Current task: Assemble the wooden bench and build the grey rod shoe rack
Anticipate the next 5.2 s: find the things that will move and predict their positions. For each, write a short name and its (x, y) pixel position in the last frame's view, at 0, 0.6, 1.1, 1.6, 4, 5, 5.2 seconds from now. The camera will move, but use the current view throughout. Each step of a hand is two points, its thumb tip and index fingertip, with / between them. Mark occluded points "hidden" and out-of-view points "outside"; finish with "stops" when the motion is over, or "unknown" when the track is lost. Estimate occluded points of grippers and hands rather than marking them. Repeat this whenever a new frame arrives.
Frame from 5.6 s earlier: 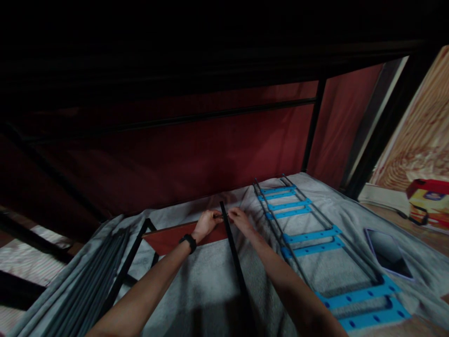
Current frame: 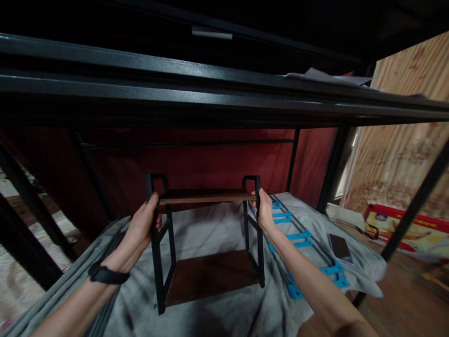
wooden bench with black metal frame: (208, 239) (210, 251) (214, 256) (212, 252) (226, 248) outside outside
left hand: (158, 194)/(159, 211) (163, 223)/(159, 235) (157, 253)/(158, 252) unknown
right hand: (262, 187)/(254, 193) (272, 204)/(270, 205) (290, 229)/(283, 229) (287, 228)/(282, 229) (308, 173)/(306, 184) unknown

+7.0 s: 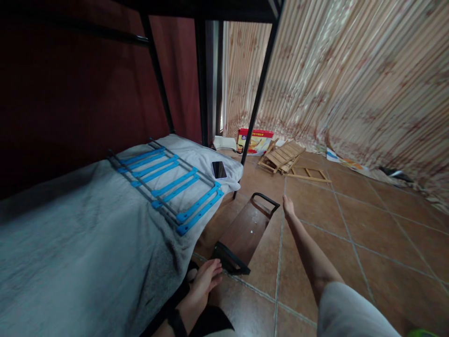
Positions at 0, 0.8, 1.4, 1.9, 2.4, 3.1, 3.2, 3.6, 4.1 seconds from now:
rack side frame with blue crossbars: (170, 183) (170, 183) (170, 183) (171, 184) (169, 192) (39, 222) (26, 248) (31, 264) outside
left hand: (216, 261)/(217, 260) (175, 264)/(181, 238) unknown

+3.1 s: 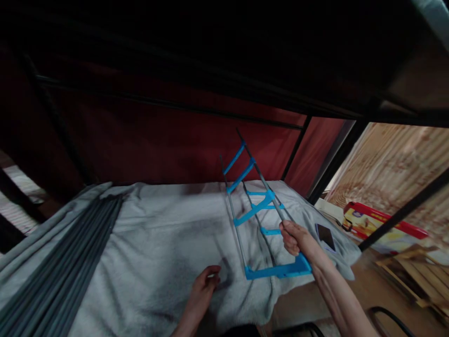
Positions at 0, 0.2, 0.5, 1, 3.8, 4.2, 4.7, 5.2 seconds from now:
rack side frame with blue crossbars: (257, 208) (247, 216) (244, 224) (214, 238) (249, 231) (249, 229) (250, 231) (253, 235)
left hand: (219, 275)/(221, 271) (212, 279)/(215, 273) (210, 281)/(213, 275) (193, 239)/(201, 236) (56, 305)/(58, 303) (80, 289)/(84, 287) (54, 287)/(62, 285) (105, 261)/(108, 255)
right hand: (284, 222)/(281, 230) (278, 229)/(276, 236) (270, 235)/(268, 242) (201, 264)/(202, 268) (255, 218)/(255, 217) (249, 216)/(252, 212) (243, 210)/(244, 206) (239, 199)/(238, 192)

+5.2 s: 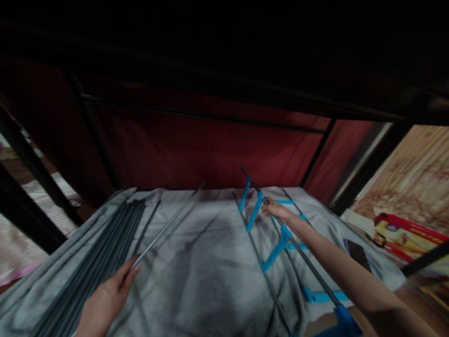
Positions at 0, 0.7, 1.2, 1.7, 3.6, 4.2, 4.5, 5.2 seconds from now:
rack side frame with blue crossbars: (276, 250) (278, 261) (279, 264) (278, 266) (273, 268) (276, 268) (276, 258) (276, 257)
grey metal rod: (153, 243) (166, 254) (149, 253) (131, 255) (143, 211) (156, 210) (179, 202) (183, 197)
left hand: (135, 269)/(136, 262) (175, 252)/(177, 246) (168, 239)/(175, 228) (154, 242)/(169, 227) (160, 208)/(172, 199) (163, 224)/(172, 208) (127, 266)/(128, 262) (117, 274)/(119, 271)
right hand: (262, 210)/(260, 202) (253, 209)/(250, 201) (242, 208)/(235, 195) (237, 207)/(230, 191) (236, 199)/(230, 195) (238, 200)/(233, 193) (245, 202)/(240, 194) (247, 202)/(244, 193)

